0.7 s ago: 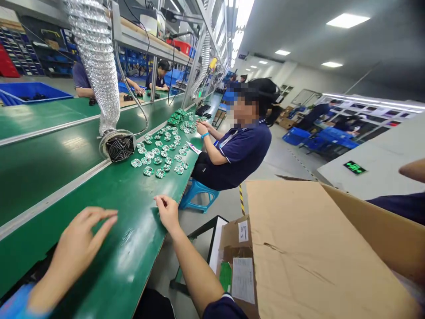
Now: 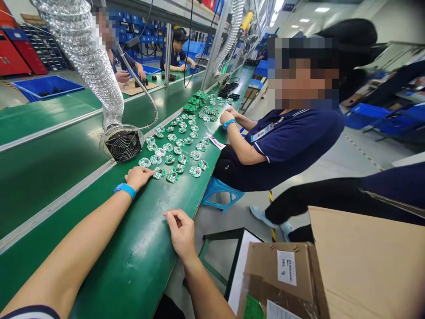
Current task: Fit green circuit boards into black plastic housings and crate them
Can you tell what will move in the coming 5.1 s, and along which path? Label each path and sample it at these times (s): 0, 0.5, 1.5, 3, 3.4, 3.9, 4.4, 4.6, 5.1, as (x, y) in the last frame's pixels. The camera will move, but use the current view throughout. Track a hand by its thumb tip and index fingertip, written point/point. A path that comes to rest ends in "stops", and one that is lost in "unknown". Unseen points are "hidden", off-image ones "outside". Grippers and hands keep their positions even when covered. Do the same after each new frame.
round green circuit board: (158, 173) (102, 268) (48, 299) (68, 289) (73, 286) (73, 285) (58, 287) (56, 295) (56, 295)
left hand: (154, 171)/(150, 174) (85, 270)/(95, 276) outside outside/(55, 302) outside/(57, 301) outside/(57, 298) outside/(40, 303) (84, 233)/(92, 229) (136, 159)/(135, 164)
right hand: (168, 212)/(162, 216) (104, 262)/(99, 252) (40, 296)/(42, 291) (54, 317)/(61, 287) outside/(66, 283) (55, 318)/(67, 282) outside/(55, 292) (74, 313)/(83, 294) (91, 281)/(112, 278)

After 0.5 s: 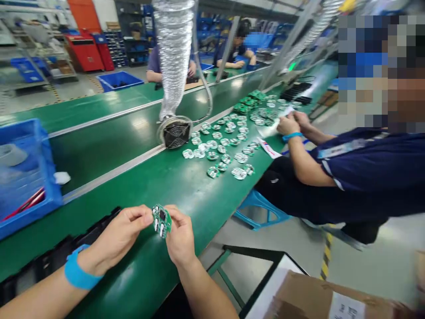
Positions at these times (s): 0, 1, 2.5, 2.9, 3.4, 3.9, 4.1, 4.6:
round green circuit board: (161, 221) (114, 230) (122, 230) (124, 230) (124, 230) (118, 225) (117, 230) (117, 230)
left hand: (155, 215)/(155, 224) (104, 263)/(104, 251) (117, 253)/(117, 234) (116, 252)/(118, 234) (116, 250)/(118, 232) (109, 246)/(115, 228) (146, 193)/(149, 193) (182, 149)/(179, 152)
right hand: (163, 216)/(159, 209) (112, 225)/(111, 223) (119, 242)/(122, 226) (118, 244)/(124, 225) (118, 244)/(124, 225) (116, 240)/(123, 225) (140, 242)/(141, 234) (143, 230)/(157, 235)

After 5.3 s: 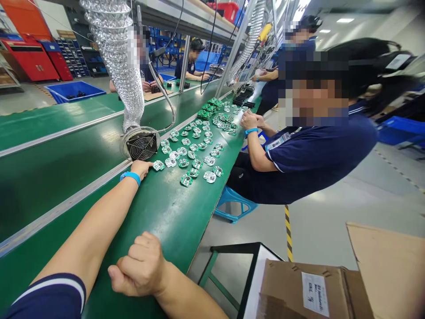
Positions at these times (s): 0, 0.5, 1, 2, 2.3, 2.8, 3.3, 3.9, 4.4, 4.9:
round green circuit board: (158, 165) (135, 211) (59, 293) outside outside outside outside outside outside outside
left hand: (153, 161)/(150, 165) (126, 209)/(121, 216) outside/(32, 304) outside outside outside outside outside unknown
right hand: (108, 268)/(127, 272) (138, 215)/(138, 207) (48, 299)/(52, 284) outside/(28, 317) outside outside outside outside outside (156, 238)/(151, 240)

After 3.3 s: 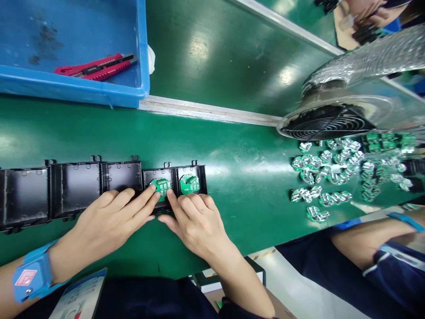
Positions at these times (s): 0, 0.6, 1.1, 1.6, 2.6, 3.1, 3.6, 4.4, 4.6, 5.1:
round green circuit board: (297, 195) (297, 195) (297, 195) (297, 195) (306, 192) (273, 226) (122, 233) (124, 183) stops
right hand: (160, 216)/(168, 192) (159, 215)/(167, 193) (149, 222)/(165, 198) (290, 232)/(269, 220) (320, 205)/(310, 195) (282, 257)/(278, 260) (105, 275)/(112, 277) (136, 252)/(136, 245) (134, 225)/(134, 217) (134, 221)/(133, 217)

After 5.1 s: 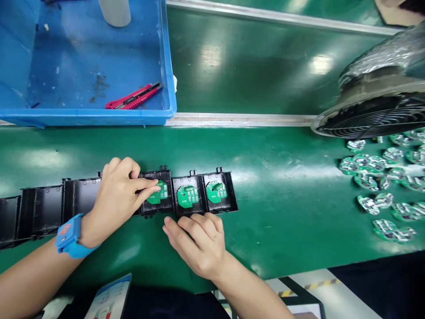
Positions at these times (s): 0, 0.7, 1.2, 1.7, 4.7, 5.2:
round green circuit board: (157, 191) (156, 192) (157, 191) (157, 191) (202, 195) (202, 195)
round green circuit board: (386, 229) (386, 229) (386, 229) (386, 229) outside (222, 271)
left hand: (159, 186)/(155, 184) (146, 215)/(147, 197) (144, 214)/(155, 196) (145, 214)/(155, 196) unknown
right hand: (168, 225)/(167, 222) (161, 223)/(165, 203) (157, 216)/(163, 195) (159, 214)/(163, 194) outside/(424, 246) (241, 296)/(241, 302)

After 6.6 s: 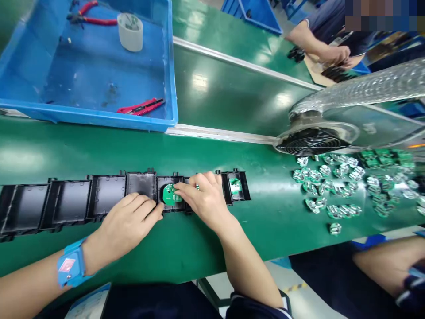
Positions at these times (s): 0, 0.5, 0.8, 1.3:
left hand: (158, 215)/(163, 208) (153, 213)/(164, 210) (152, 213)/(164, 210) (162, 218)/(169, 201)
right hand: (177, 189)/(176, 186) (177, 188)/(174, 185) (178, 187)/(174, 186) (186, 198)/(186, 188)

